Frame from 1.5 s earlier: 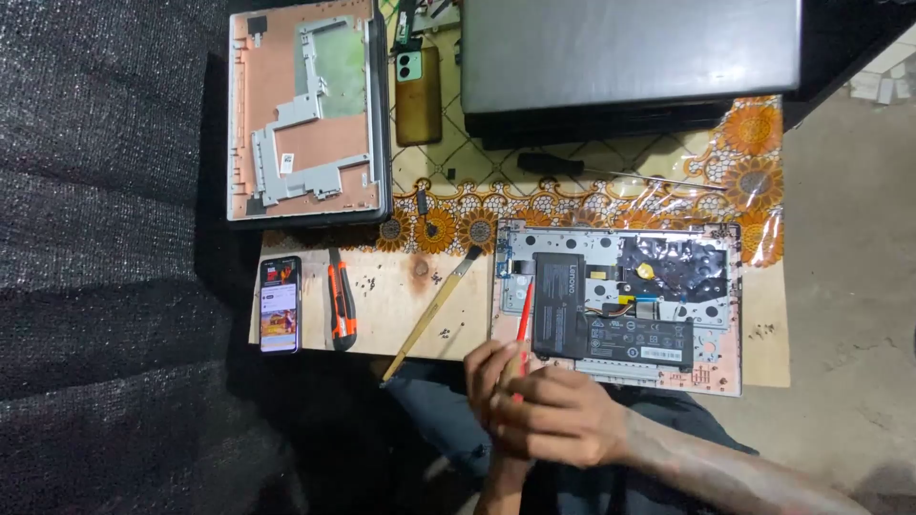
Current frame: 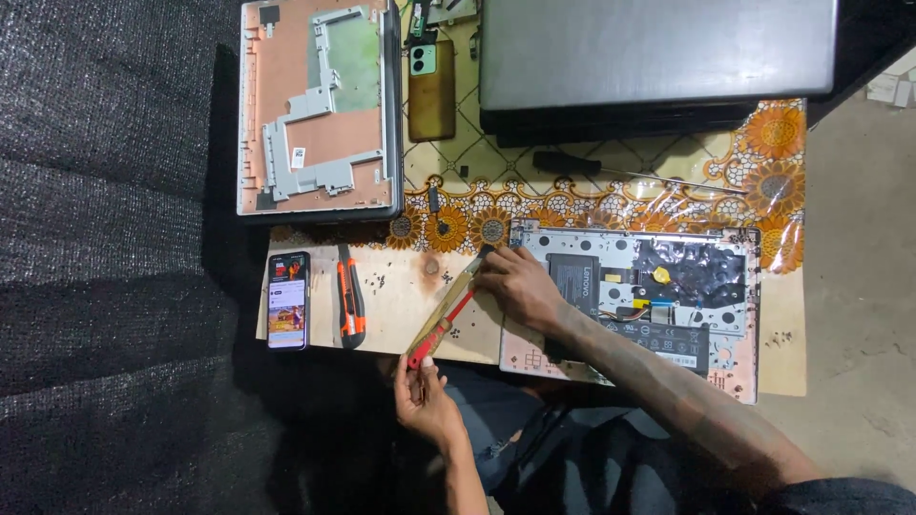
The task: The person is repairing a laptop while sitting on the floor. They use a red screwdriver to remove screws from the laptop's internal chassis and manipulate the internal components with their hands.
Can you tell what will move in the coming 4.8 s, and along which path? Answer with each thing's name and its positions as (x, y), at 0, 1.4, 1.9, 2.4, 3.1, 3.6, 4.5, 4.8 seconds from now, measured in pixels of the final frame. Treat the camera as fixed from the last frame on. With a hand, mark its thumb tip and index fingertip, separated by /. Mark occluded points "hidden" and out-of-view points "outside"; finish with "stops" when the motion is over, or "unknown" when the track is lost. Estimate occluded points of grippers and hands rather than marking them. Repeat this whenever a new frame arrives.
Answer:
grey laptop bracket frame: (309, 106) (309, 106) (309, 106) (309, 106) (309, 106) (304, 99) (740, 405) (683, 384)
right hand: (482, 295)/(474, 282) (780, 283)/(803, 264) (782, 283)/(791, 275) (784, 280)/(789, 276) (785, 281)/(795, 279) (788, 281)/(796, 282) outside/(805, 372) (793, 435)/(768, 415)

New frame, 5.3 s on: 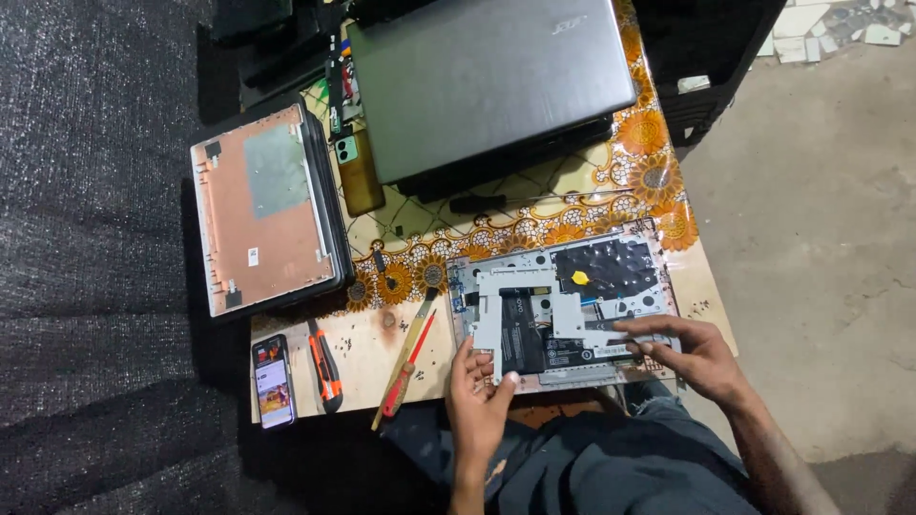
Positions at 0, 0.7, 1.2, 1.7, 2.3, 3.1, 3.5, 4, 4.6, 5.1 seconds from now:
grey laptop bracket frame: (567, 312) (555, 298) (552, 293) stops
left hand: (509, 376)/(467, 340) (507, 361)/(465, 329) (508, 362)/(467, 331) (504, 358)/(467, 329) (502, 357)/(467, 330) (497, 354)/(469, 329) (501, 343)/(477, 319) (499, 345)/(471, 319) stops
right hand: (640, 347)/(626, 329) (632, 322)/(634, 303) (633, 316)/(636, 296) (627, 319)/(629, 301) (634, 316)/(631, 297) stops

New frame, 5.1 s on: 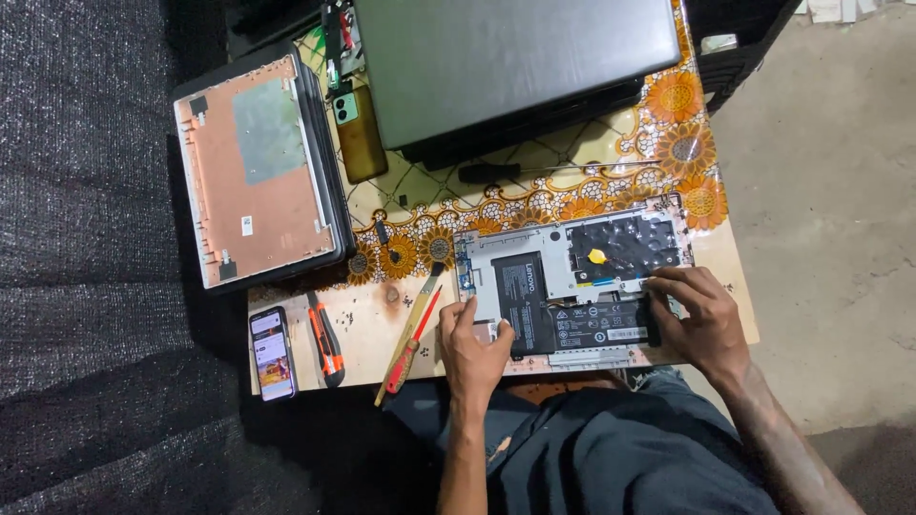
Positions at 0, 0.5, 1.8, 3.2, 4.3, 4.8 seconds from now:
left hand: (501, 324)/(472, 297) (503, 326)/(474, 297) (501, 323)/(473, 296) (501, 322)/(471, 294) (506, 317)/(476, 293) (515, 306)/(490, 278)
right hand: (651, 300)/(651, 281) (652, 295)/(646, 283) (651, 298)/(647, 287) (576, 321)/(566, 310) (653, 306)/(656, 281) (658, 308)/(673, 270)

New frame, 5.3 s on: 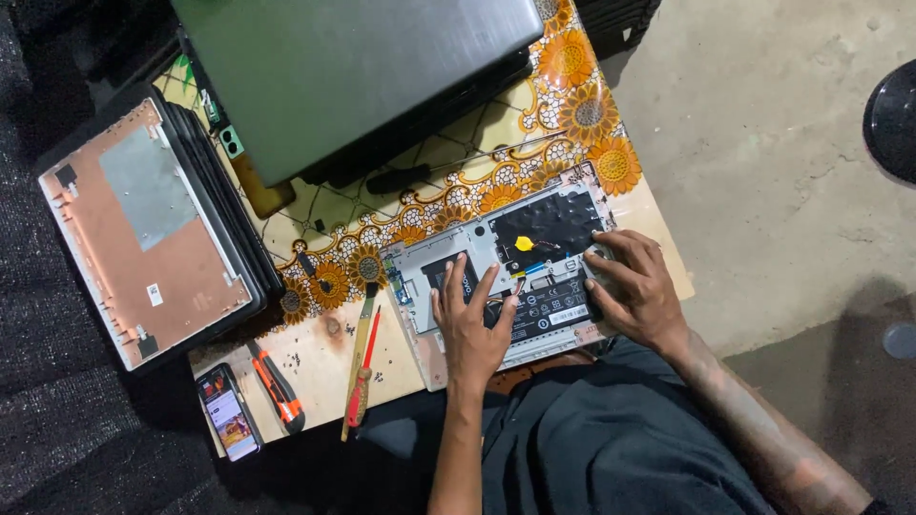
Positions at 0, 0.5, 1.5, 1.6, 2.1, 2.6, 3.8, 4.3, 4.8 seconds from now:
left hand: (514, 297)/(495, 266) (516, 303)/(496, 268) (515, 306)/(495, 268) (507, 308)/(494, 269) (479, 277)/(477, 259) (477, 279)/(475, 254) stops
right hand: (587, 284)/(584, 253) (601, 292)/(585, 258) (599, 305)/(579, 254) stops

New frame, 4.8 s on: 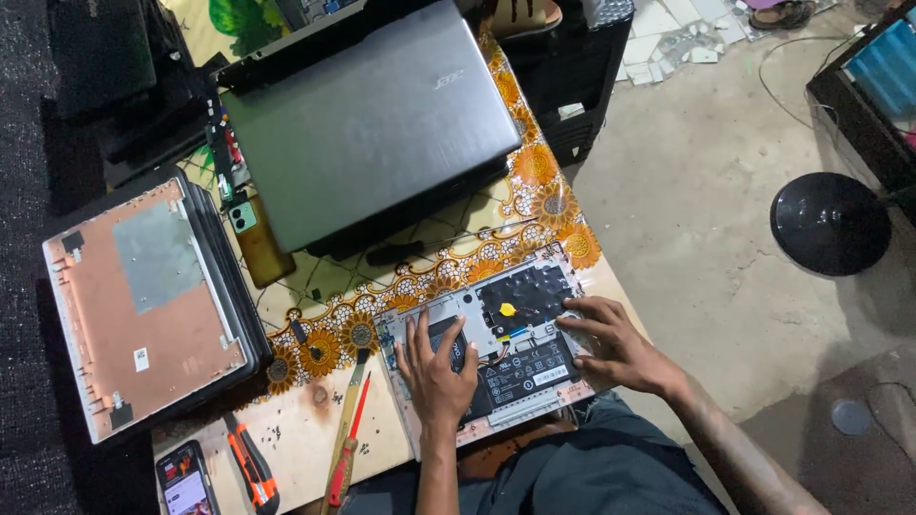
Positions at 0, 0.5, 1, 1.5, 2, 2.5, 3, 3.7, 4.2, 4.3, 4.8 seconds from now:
red screwdriver: (349, 445) (349, 445) (349, 445) (349, 445) (349, 445) (349, 444) (349, 444) (337, 447) (538, 420) (548, 401) (581, 381)
left hand: (471, 348)/(463, 319) (471, 349)/(463, 321) (471, 348)/(463, 320) (471, 346)/(462, 318) (471, 344)/(460, 317) (469, 343)/(454, 313) (348, 461)/(330, 449) (338, 486)/(322, 477) (416, 462)/(429, 453) (384, 460)/(384, 449) (356, 448)/(357, 435)
right hand: (575, 362)/(556, 324) (576, 363)/(557, 324) (575, 362)/(557, 323) (575, 361)/(557, 323) (576, 366)/(558, 321) (575, 363)/(559, 315) (579, 347)/(576, 319) (520, 410)/(510, 399) (524, 437)/(504, 414) (537, 420)/(522, 397) (564, 396)/(552, 369)

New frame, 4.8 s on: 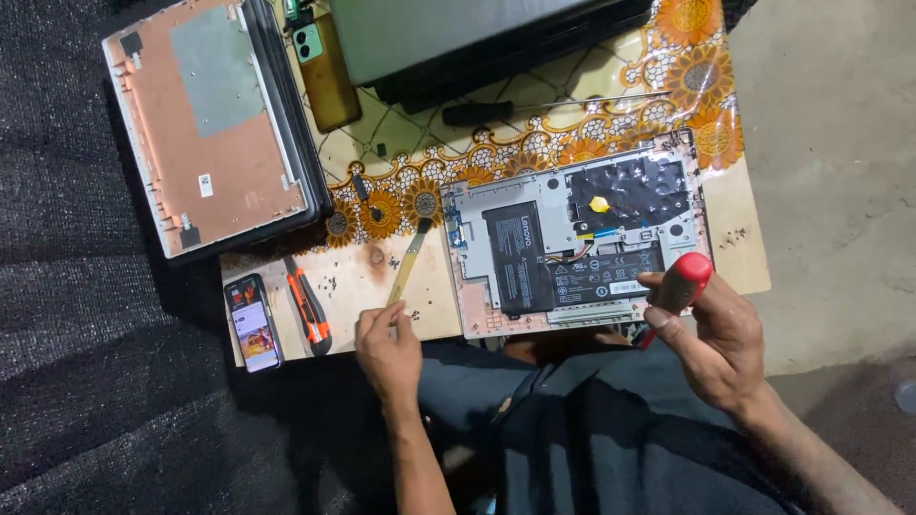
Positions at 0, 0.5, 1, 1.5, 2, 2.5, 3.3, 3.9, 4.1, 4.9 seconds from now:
red screwdriver: (670, 300) (662, 302) (657, 302) (655, 303) (654, 305) (661, 319) (684, 369) (658, 378) (665, 356) (827, 270)
tiny black screw: hidden hidden hidden hidden hidden hidden (535, 329) (537, 328) (533, 324) (674, 252)
left hand: (404, 315)/(407, 303) (409, 323)/(409, 312) (412, 321)/(411, 314) (412, 321)/(412, 316) (407, 322)/(413, 319) (449, 320)/(448, 311) (530, 333)/(530, 320) (536, 329)/(538, 321) (533, 329)/(531, 313) (527, 271)/(546, 250)
right hand: (655, 313)/(647, 281) (650, 314)/(641, 282) (644, 314)/(638, 283) (642, 314)/(635, 284) (642, 314)/(638, 281) (646, 341)/(686, 280) (666, 386)/(728, 335) (645, 405)/(665, 345) (653, 379)/(696, 322) (793, 273)/outside

